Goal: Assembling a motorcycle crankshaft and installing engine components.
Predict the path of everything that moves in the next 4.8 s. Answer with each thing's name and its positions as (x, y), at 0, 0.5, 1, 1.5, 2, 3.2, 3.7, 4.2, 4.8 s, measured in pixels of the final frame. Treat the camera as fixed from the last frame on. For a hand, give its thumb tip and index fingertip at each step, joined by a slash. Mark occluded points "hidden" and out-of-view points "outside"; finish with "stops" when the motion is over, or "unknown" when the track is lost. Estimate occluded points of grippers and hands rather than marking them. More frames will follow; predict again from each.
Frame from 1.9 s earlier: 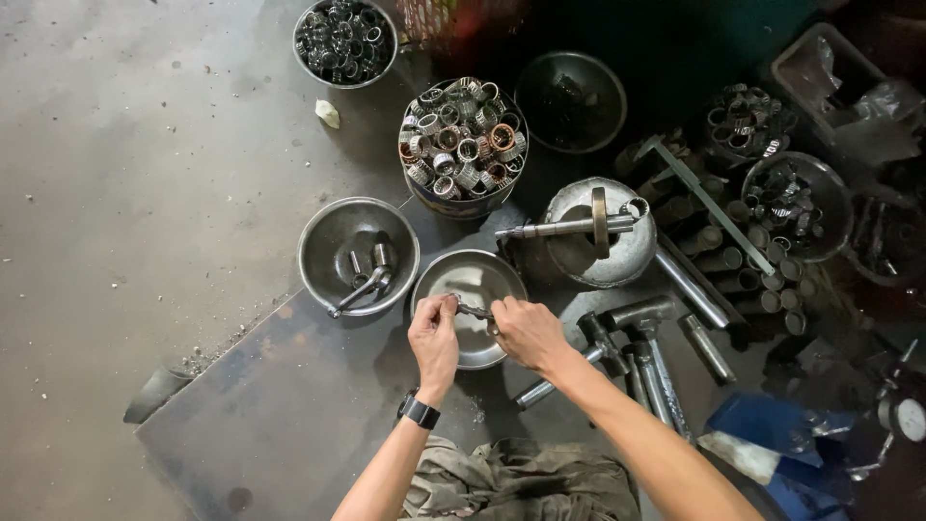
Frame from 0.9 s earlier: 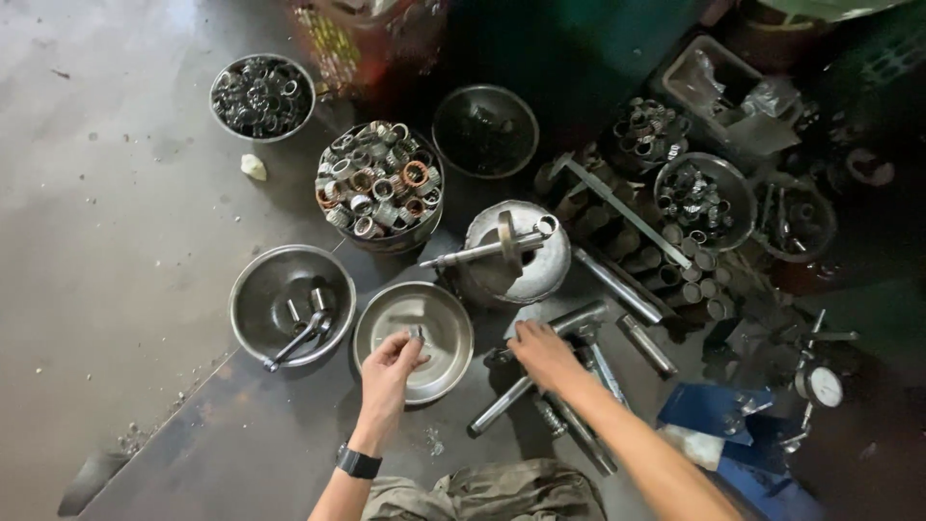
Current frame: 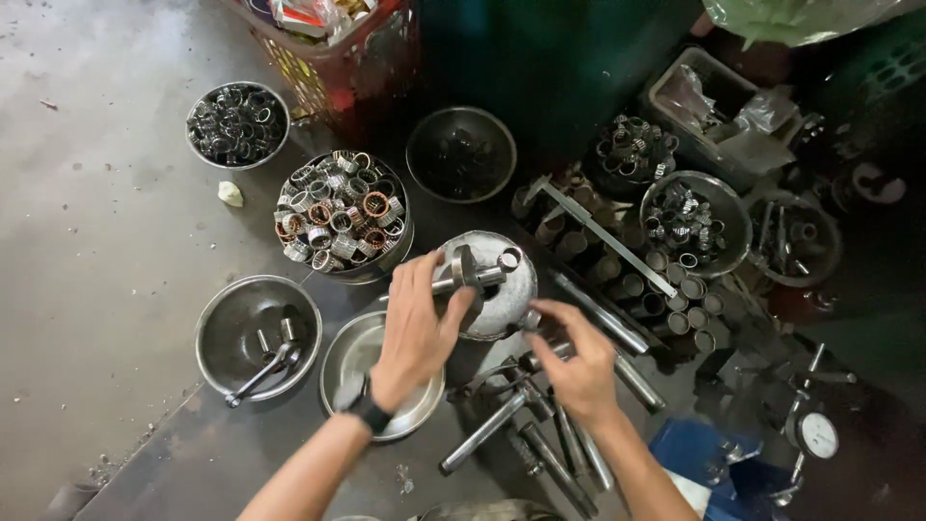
steel crankshaft half: (462, 279) (443, 318) (412, 381) (306, 493) (314, 502) (369, 451) (370, 453) (377, 461) (433, 482)
steel connecting rod: (262, 376) (262, 376) (262, 376) (251, 383) (272, 348) (503, 406) (436, 444) (432, 457) (465, 425)
silver needle roller bearing: (531, 318) (495, 315) (427, 381) (320, 484) (331, 506) (393, 447) hidden hidden hidden
left hand: (463, 290)/(441, 251) (436, 304)/(432, 284) (389, 366)/(399, 342) (255, 488)/(305, 450) (273, 493)/(306, 471) (318, 443)/(364, 402) (315, 453)/(358, 405) (323, 457)/(367, 416) (377, 416)/(443, 425)
right hand: (528, 338)/(537, 304) (497, 334)/(503, 297) (442, 397)/(435, 352) (304, 383)/(276, 373) (281, 353)/(280, 335) (506, 431)/(487, 416) (433, 465)/(429, 430) (430, 482)/(422, 448) (442, 328)/(433, 352)

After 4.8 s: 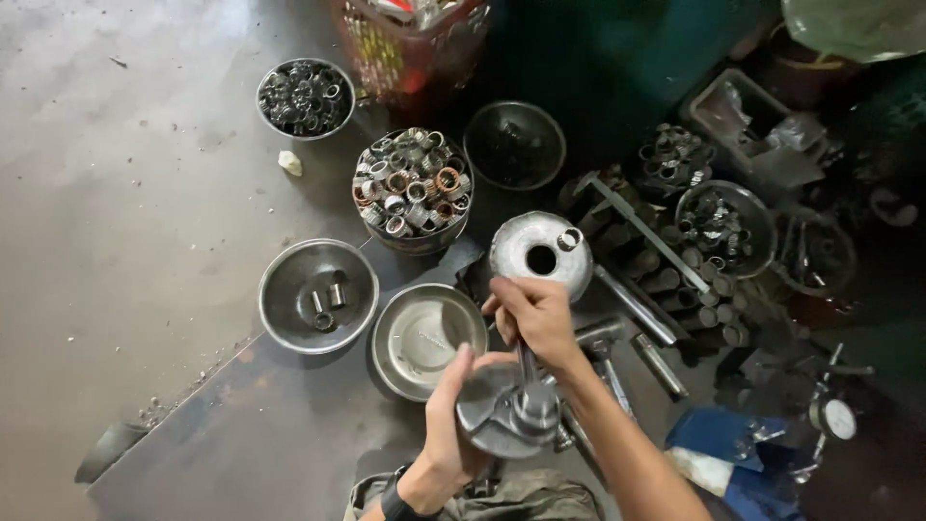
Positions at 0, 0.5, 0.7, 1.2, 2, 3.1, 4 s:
steel crankshaft half: (505, 411) (532, 358) (569, 381) (573, 401) (466, 358) (469, 350) (470, 396)
steel connecting rod: (528, 368) (535, 315) (567, 318) (550, 331) (488, 328) (487, 371) (455, 376)
left hand: (460, 347)/(517, 361) (511, 344)/(522, 319) (571, 404)/(532, 307) (597, 406)/(574, 364) (412, 319)/(461, 311) (409, 334)/(444, 314) (410, 360)/(458, 345)
right hand: (514, 278)/(502, 300) (642, 345)/(589, 334) (768, 397)/(651, 364) (736, 392)/(623, 368) (481, 308)/(474, 291) (426, 461)/(417, 367) (433, 303)/(421, 288)

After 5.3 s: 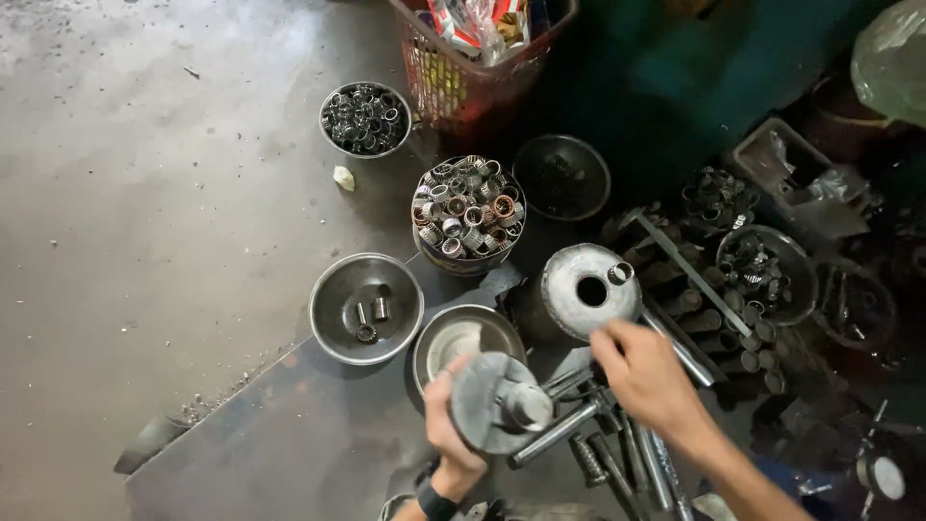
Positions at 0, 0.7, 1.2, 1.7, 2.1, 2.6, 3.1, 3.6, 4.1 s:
steel crankshaft half: (493, 404) (517, 405) (518, 368) (504, 384) (510, 386) (521, 375) (498, 386) (506, 391) (504, 394)
steel connecting rod: (567, 384) (570, 369) (579, 376) (589, 385) (583, 373) (577, 380) (569, 389) (579, 389) (572, 395)
left hand: (443, 377)/(495, 363) (461, 373)/(504, 362) (477, 362)/(492, 347) (462, 348)/(498, 338) (463, 349)/(497, 341) (472, 346)/(500, 344) (457, 348)/(490, 346) (459, 353)/(487, 348) (453, 354)/(495, 350)
right hand: (597, 333)/(605, 349) (586, 324)/(572, 306) (518, 444)/(487, 388) (592, 434)/(578, 388) (593, 405)/(573, 371) (531, 455)/(499, 408) (611, 421)/(584, 390) (556, 400)/(556, 328) (567, 412)/(562, 378)

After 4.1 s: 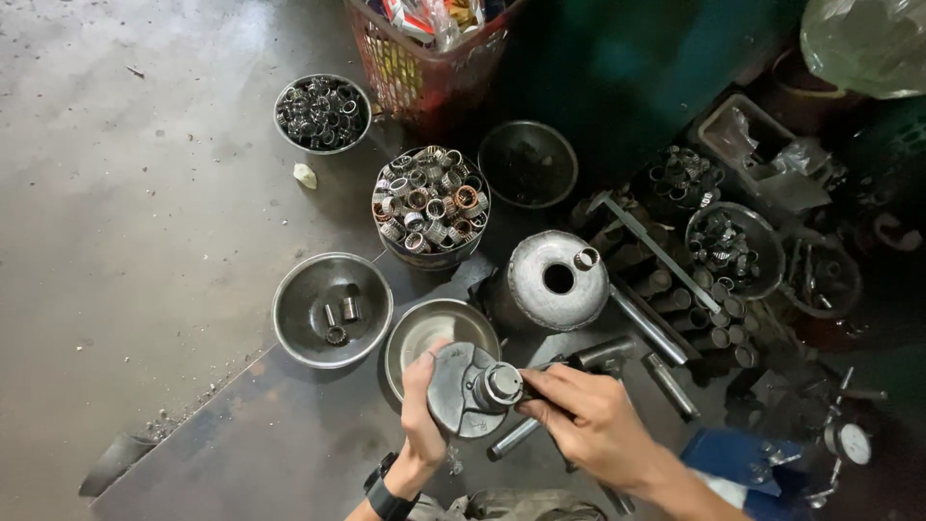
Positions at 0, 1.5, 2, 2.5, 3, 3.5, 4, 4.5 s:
steel crankshaft half: (469, 389) (459, 405) (467, 410) (461, 411) (483, 415) (490, 362) (575, 428) (571, 427)
steel connecting rod: (532, 388) (551, 404) (533, 409) (527, 409) (529, 367) (516, 307) (595, 329) (574, 339)
left hand: (413, 354)/(458, 346) (418, 393)/(464, 354) (427, 400)/(468, 358) (414, 397)/(459, 357) (448, 368)/(501, 373) (434, 325)/(499, 327) (599, 414)/(573, 372) (591, 420)/(570, 391)
right hand: (528, 405)/(522, 371) (545, 425)/(543, 382) (530, 430)/(525, 396) (523, 428)/(520, 398) (526, 302)/(513, 331) (600, 336)/(589, 326) (808, 468)/(640, 386) (748, 406)/(620, 379)

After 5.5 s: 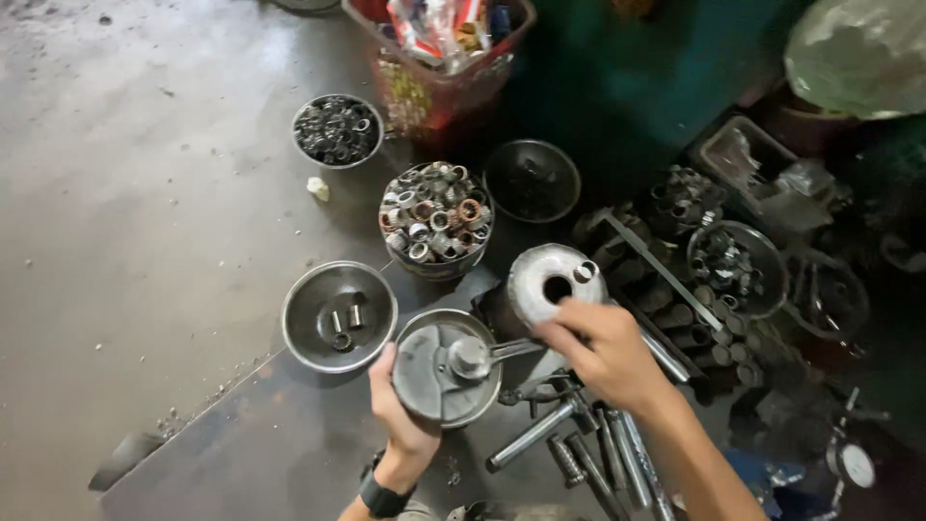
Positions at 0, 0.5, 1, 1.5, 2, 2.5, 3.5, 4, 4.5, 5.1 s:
steel crankshaft half: (443, 375) (470, 377) (497, 397) (490, 385) (377, 387) outside outside (211, 435) (305, 453) (570, 296)
steel connecting rod: (511, 350) (496, 414) (505, 425) (527, 386) (460, 346) hidden (8, 210) (324, 363) (374, 376) (641, 286)
silver needle roller bearing: (584, 271) (584, 271) (584, 271) (584, 271) (584, 271) (584, 271) (584, 271) (584, 271) (467, 390) hidden
left hand: (384, 352)/(427, 336) (469, 385)/(443, 342) (455, 358)/(482, 351) (465, 377)/(481, 352) (308, 356)/(369, 339) unknown
right hand: (544, 330)/(542, 331) (447, 509)/(416, 470) (450, 499)/(417, 474) (542, 405)/(549, 382) (506, 344)/(491, 321) (506, 272)/(479, 250) (495, 351)/(485, 343) (597, 293)/(616, 257) (466, 397)/(477, 379) (607, 322)/(624, 262)

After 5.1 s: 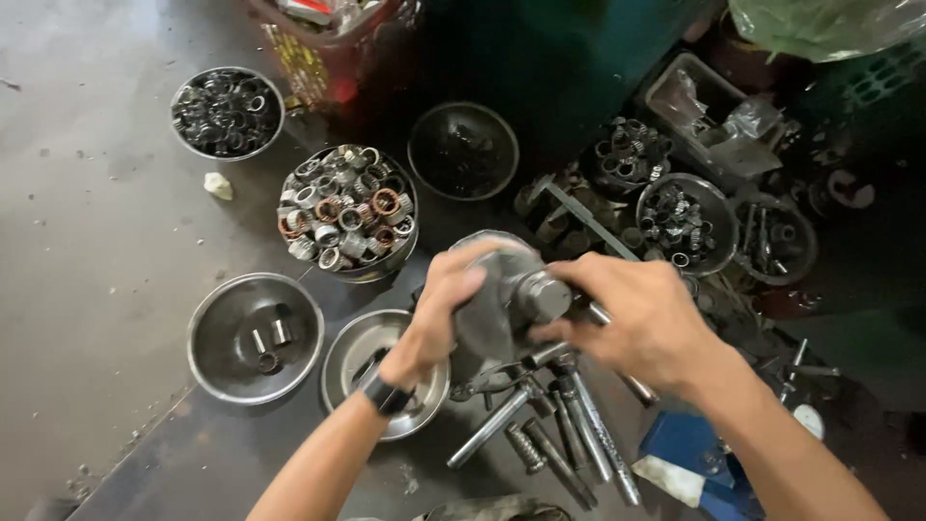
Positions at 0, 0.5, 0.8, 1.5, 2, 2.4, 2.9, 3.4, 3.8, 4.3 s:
steel crankshaft half: (499, 307) (498, 283) (505, 279) (505, 279) (505, 279) (505, 279) (505, 279) (505, 279) (503, 286) (499, 308)
steel connecting rod: (570, 297) (539, 268) (556, 252) (556, 252) (556, 252) (556, 252) (556, 252) (556, 252) (556, 252) (551, 297)
steel hammer with metal handle: (573, 388) (573, 388) (573, 388) (573, 376) (607, 301) (591, 258) (625, 308) (575, 371) (576, 386) (576, 386)
left hand: (474, 286)/(520, 268) (497, 294)/(489, 235) (509, 311)/(488, 239) (524, 286)/(513, 249) (524, 285)/(511, 254) (524, 284)/(514, 252) (526, 289)/(515, 258) (524, 288)/(513, 257) (495, 269)/(490, 244) (457, 300)/(479, 266)
right hand: (536, 342)/(549, 270) (515, 291)/(532, 257) (581, 285)/(592, 268) (559, 365)/(588, 324) (611, 292)/(595, 277) (567, 266)/(563, 263) (601, 309)/(596, 307) (562, 377)/(570, 352) (545, 310)/(562, 272) (507, 327)/(538, 278)

